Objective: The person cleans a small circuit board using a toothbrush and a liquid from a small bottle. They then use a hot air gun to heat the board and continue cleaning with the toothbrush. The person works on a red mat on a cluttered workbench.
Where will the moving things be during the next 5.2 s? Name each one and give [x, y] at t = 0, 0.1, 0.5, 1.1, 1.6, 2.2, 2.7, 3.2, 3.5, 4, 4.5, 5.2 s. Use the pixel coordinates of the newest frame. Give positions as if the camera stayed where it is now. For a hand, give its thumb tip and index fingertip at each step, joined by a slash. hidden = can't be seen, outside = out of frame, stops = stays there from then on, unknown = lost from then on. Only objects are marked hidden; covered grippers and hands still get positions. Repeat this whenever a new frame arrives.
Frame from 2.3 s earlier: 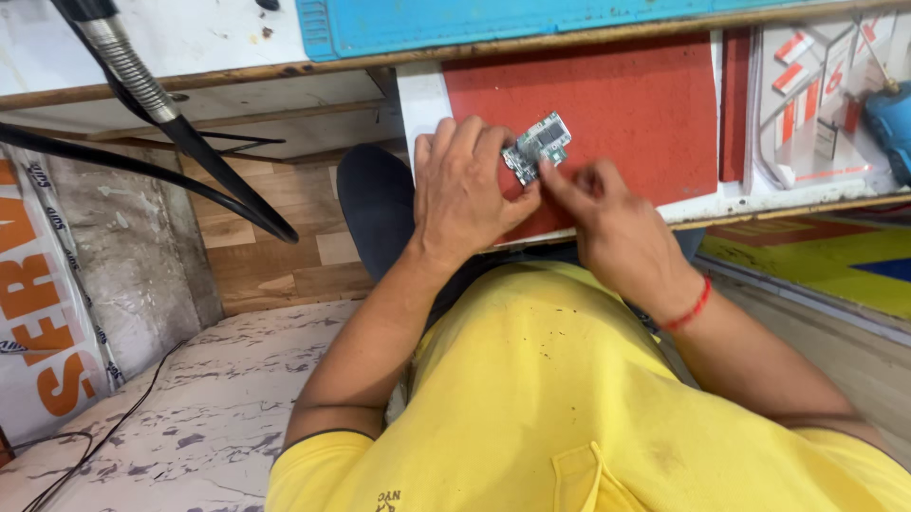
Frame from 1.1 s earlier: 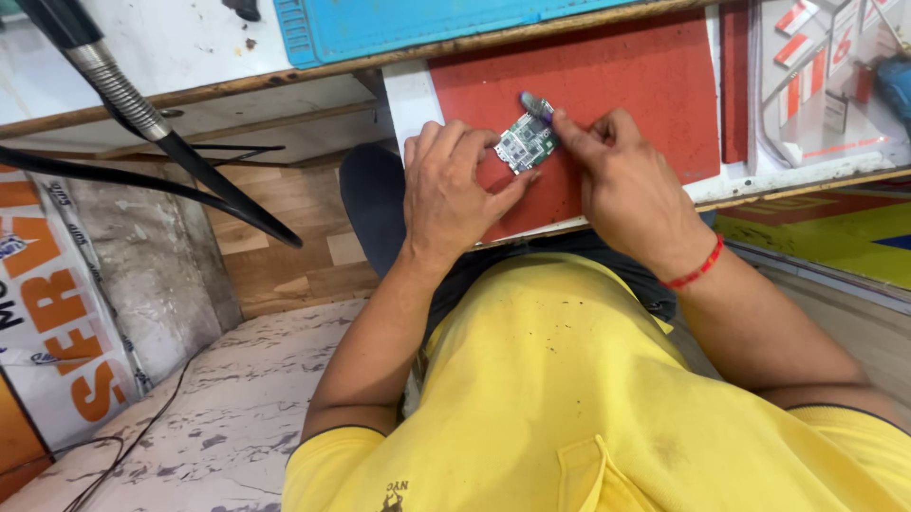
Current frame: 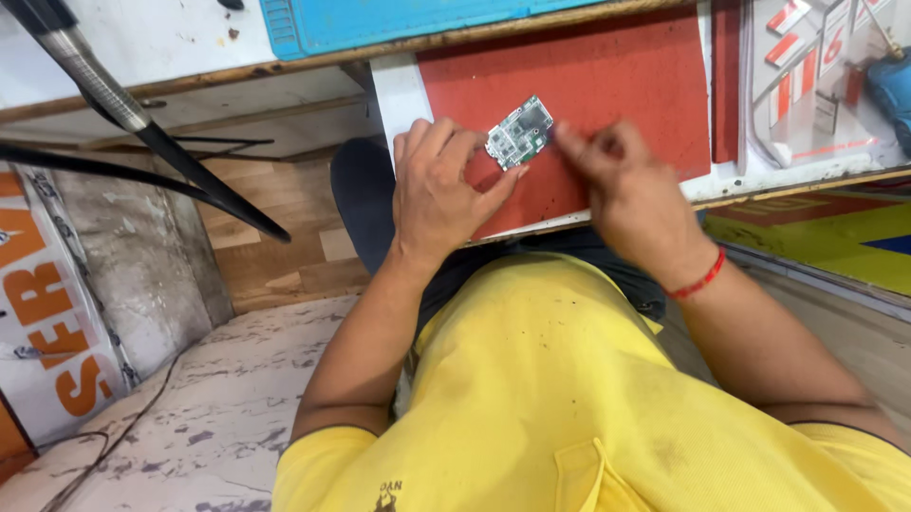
purple toothbrush: [554, 128] [545, 138] [544, 139] [547, 123] [537, 140] [531, 150] [514, 150] [504, 143] [501, 144] [527, 151] [525, 148] [524, 165]
left hand: [520, 174]/[488, 144] [518, 173]/[485, 146] [519, 171]/[483, 146] [517, 177]/[485, 149] [521, 169]/[486, 144] [521, 170]/[487, 142] [517, 177]/[488, 117] [517, 181]/[487, 112] [515, 175]/[486, 113] [524, 181]/[489, 151] [520, 178]/[482, 145] [523, 178]/[492, 151]
right hand: [597, 170]/[553, 124] [596, 184]/[549, 143] [595, 187]/[551, 140] [598, 167]/[552, 127] [590, 184]/[545, 144] [590, 189]/[536, 152] [578, 193]/[522, 153] [568, 191]/[521, 145] [567, 195]/[519, 152] [583, 200]/[537, 153] [582, 187]/[543, 138] [587, 200]/[545, 156]

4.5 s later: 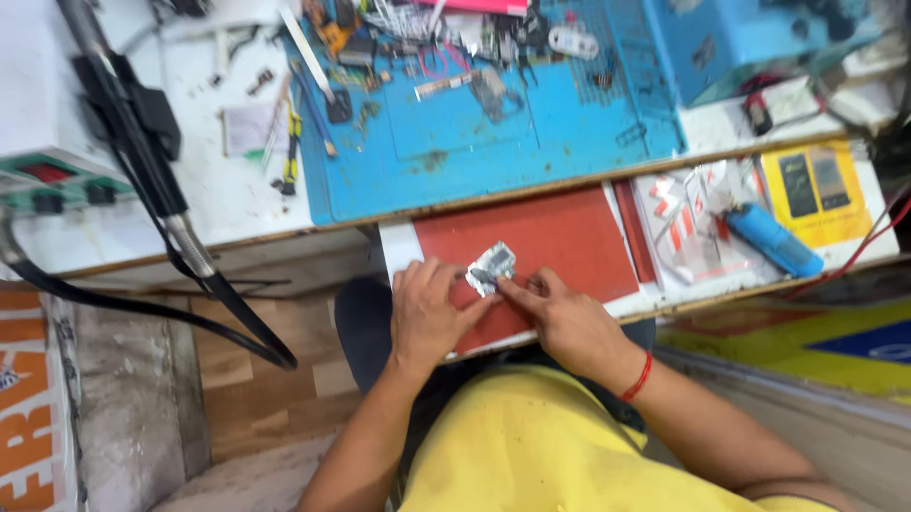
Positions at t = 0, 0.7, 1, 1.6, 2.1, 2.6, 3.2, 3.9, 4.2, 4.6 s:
purple toothbrush: [495, 280] [495, 293] [520, 277] [503, 279] [489, 287] [496, 283] [504, 276] [508, 295] [515, 260] [516, 262]
right hand: [541, 308]/[508, 272] [546, 318]/[511, 286] [550, 303]/[516, 262] [537, 310]/[504, 272] [543, 310]/[502, 274] [544, 317]/[507, 286] [545, 307]/[508, 280] [546, 322]/[510, 291] [553, 291]/[520, 259] [559, 284]/[524, 260]

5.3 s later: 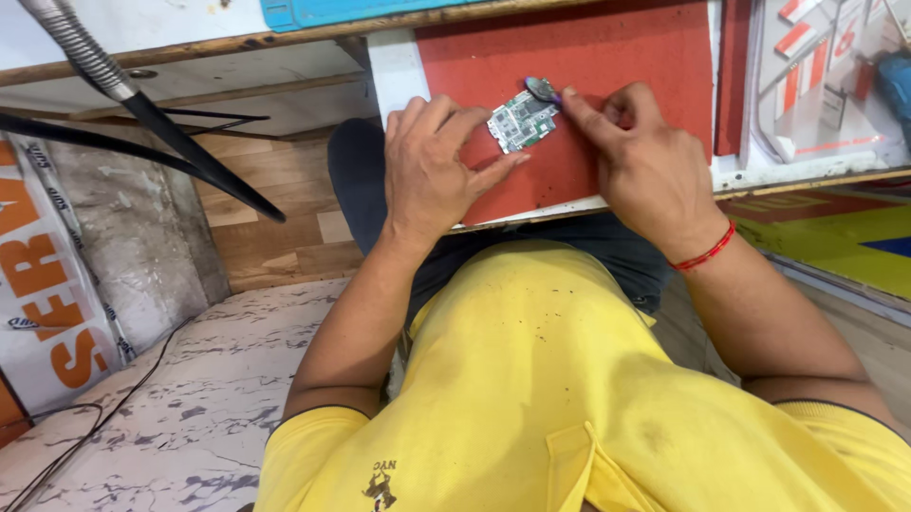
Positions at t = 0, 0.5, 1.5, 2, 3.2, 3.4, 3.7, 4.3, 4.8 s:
purple toothbrush: [557, 97] [546, 100] [569, 86] [540, 124] [535, 125] [539, 115] [535, 127] [536, 122] [530, 122]
right hand: [608, 138]/[570, 94] [597, 145]/[555, 101] [618, 135]/[580, 81] [594, 162]/[548, 127] [584, 172]/[542, 118] [583, 169]/[548, 116] [581, 183]/[540, 129] [586, 147]/[547, 106] [584, 161]/[548, 116]

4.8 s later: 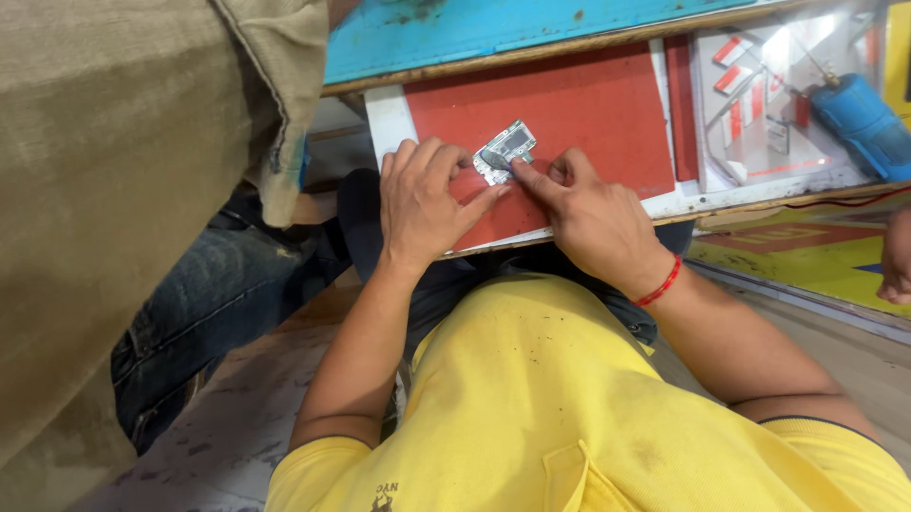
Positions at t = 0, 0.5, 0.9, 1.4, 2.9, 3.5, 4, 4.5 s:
purple toothbrush: [508, 164] [532, 150] [712, 100] [639, 96] [521, 153] [501, 188] [482, 179] [538, 147]
small green circuit board: [504, 152] [503, 159] [475, 150] [480, 159] [500, 165] [502, 160] [504, 174] [498, 171]
left hand: [505, 192]/[467, 172] [506, 199]/[466, 161] [480, 196]/[438, 163] [488, 201]/[443, 163] [504, 205]/[466, 166] [501, 202]/[467, 158] [503, 215]/[476, 170] [499, 211]/[462, 185]
right hand: [559, 197]/[524, 158] [554, 193]/[537, 149] [736, 80]/[717, 67] [625, 134]/[627, 94] [567, 192]/[526, 155] [564, 220]/[508, 189] [535, 211]/[488, 175] [583, 188]/[544, 145]

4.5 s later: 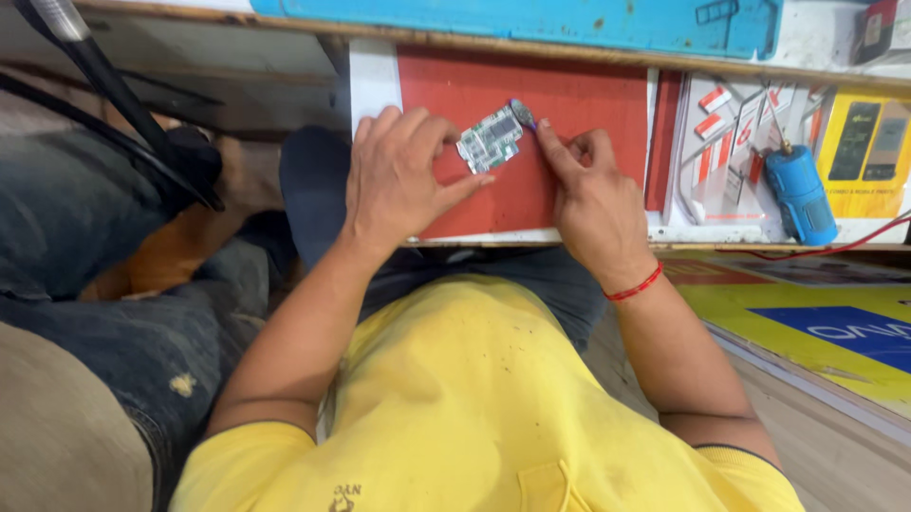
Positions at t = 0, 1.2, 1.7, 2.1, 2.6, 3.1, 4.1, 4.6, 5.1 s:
purple toothbrush: [534, 124] [711, 125] [632, 122] [452, 289] [476, 165] [498, 165] [525, 167] [491, 171] [515, 161]
small green circuit board: [491, 139] [465, 132] [490, 151] [483, 146] [482, 146] [487, 146] [488, 145] [496, 145] [502, 141]
left hand: [484, 183]/[451, 147] [467, 177]/[434, 134] [488, 193]/[451, 152] [485, 189]/[447, 148] [474, 185]/[447, 131] [484, 187]/[451, 116] [487, 189]/[454, 119] [484, 188]/[464, 122] [491, 183]/[469, 143]
right hand: [569, 175]/[541, 123] [727, 120]/[746, 69] [622, 154]/[636, 100] [488, 305]/[446, 285] [534, 203]/[492, 160] [548, 214]/[510, 164] [563, 209]/[528, 154] [552, 204]/[508, 160] [566, 205]/[523, 157]

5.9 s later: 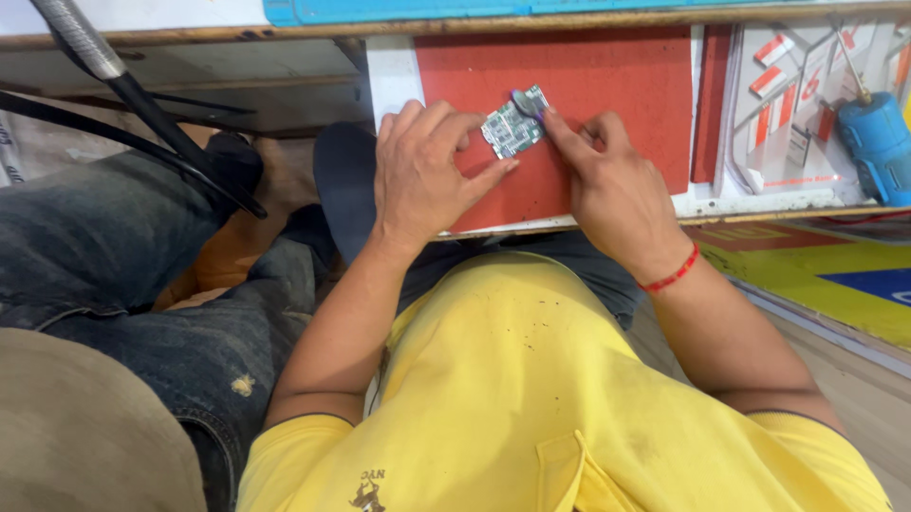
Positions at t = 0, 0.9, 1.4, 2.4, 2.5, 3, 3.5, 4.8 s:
purple toothbrush: [539, 114] [539, 108] [539, 110] [537, 114] [501, 163] [535, 126] [525, 136] [507, 142]
left hand: [510, 168]/[482, 127] [503, 177]/[470, 137] stops
right hand: [581, 180]/[542, 136] [584, 155]/[546, 99] [580, 162]/[551, 110] [579, 164]/[551, 113] [549, 203]/[507, 158] [569, 171]/[545, 125] [566, 180]/[535, 134] [552, 183]/[515, 142]

